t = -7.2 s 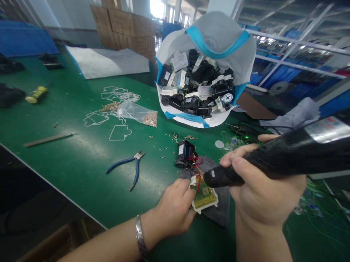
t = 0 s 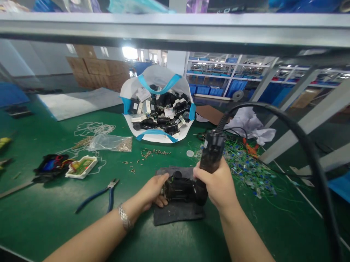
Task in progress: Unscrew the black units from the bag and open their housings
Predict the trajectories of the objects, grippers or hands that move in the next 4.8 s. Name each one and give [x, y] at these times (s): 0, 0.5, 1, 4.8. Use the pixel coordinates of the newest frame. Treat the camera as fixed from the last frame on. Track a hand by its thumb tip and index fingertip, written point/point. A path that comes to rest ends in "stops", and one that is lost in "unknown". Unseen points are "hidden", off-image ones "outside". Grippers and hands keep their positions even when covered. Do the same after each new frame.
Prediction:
black electric screwdriver: [211, 160] [226, 163] hidden [151, 160]
black unit with wired white cover: [180, 189] [175, 190] [177, 191] [170, 187]
left hand: [169, 173]/[170, 183] [172, 208]/[171, 178] [171, 204]/[172, 181] [173, 206]/[178, 201]
right hand: [197, 167]/[203, 161] [205, 167]/[219, 155] unknown

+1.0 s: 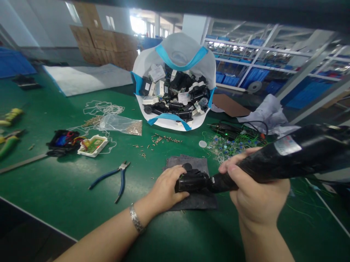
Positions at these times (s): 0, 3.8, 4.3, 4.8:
black electric screwdriver: hidden [180, 149] [204, 147] [229, 145]
black unit with wired white cover: [191, 181] [184, 177] [185, 176] [193, 180]
left hand: [184, 193]/[186, 171] [189, 197]/[194, 193] [190, 197]/[194, 183] [192, 201]/[197, 187]

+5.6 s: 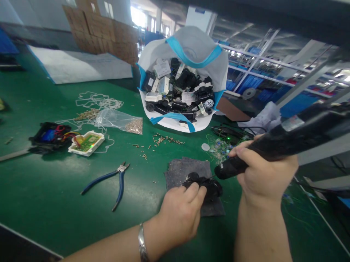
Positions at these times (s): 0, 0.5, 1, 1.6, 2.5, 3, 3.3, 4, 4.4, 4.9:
black electric screwdriver: [279, 142] [300, 179] [321, 216] stops
black unit with wired white cover: [203, 188] [206, 189] [201, 173] [197, 173] [196, 175] [194, 170] [195, 170] [184, 158] [185, 161] [184, 163]
green wire seal: hidden hidden hidden [208, 169] [208, 167] [256, 164] hidden hidden hidden hidden
left hand: [199, 207]/[206, 189] [202, 203]/[199, 189] [201, 184]/[195, 167] [198, 185]/[193, 165] [196, 183]/[192, 173] [192, 173]/[188, 169] [193, 172]/[189, 168] [186, 160]/[186, 157] [187, 164]/[187, 160] [187, 166]/[187, 161]
right hand: [240, 144]/[256, 142] [280, 168]/[308, 175] [259, 169]/[258, 167] [216, 175]/[212, 174] [217, 168]/[208, 166] [264, 169]/[256, 162] [219, 170]/[225, 153] [189, 176]/[196, 171] [203, 174]/[203, 173] [199, 173]/[197, 173]

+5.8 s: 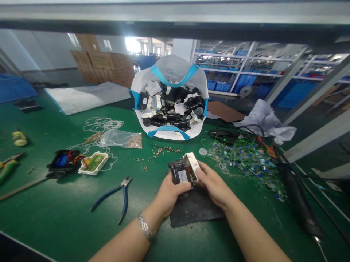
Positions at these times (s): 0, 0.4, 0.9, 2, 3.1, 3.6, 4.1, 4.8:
left hand: [192, 183]/[188, 168] [187, 180]/[185, 168] [176, 172]/[179, 165] [188, 187]/[183, 169] [180, 170]/[178, 162] [178, 167]/[175, 163] [190, 193]/[194, 179] [180, 191]/[177, 192]
right hand: [196, 167]/[192, 160] [208, 171]/[205, 153] [209, 180]/[199, 162] [192, 175]/[187, 172] [215, 193]/[209, 198] [199, 197]/[192, 174] [194, 185]/[191, 174] [208, 162]/[198, 169]

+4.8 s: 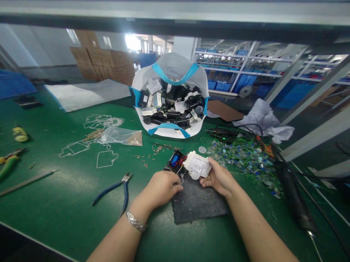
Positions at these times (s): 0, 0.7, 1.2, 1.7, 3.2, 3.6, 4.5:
black electric screwdriver: [295, 198] [295, 198] hidden hidden [212, 143] [210, 141] [215, 132]
black unit with wired white cover: [186, 164] [190, 178] [187, 176] [186, 175] stops
thin white gasket: [182, 177] [147, 166] [118, 157] stops
left hand: [180, 186]/[177, 188] [148, 140]/[142, 125] [197, 217]/[193, 203] [194, 203]/[196, 202] [194, 202]/[198, 198] [195, 202]/[198, 199] [194, 199]/[196, 200]
right hand: [207, 159]/[198, 166] [220, 186]/[213, 177] unknown

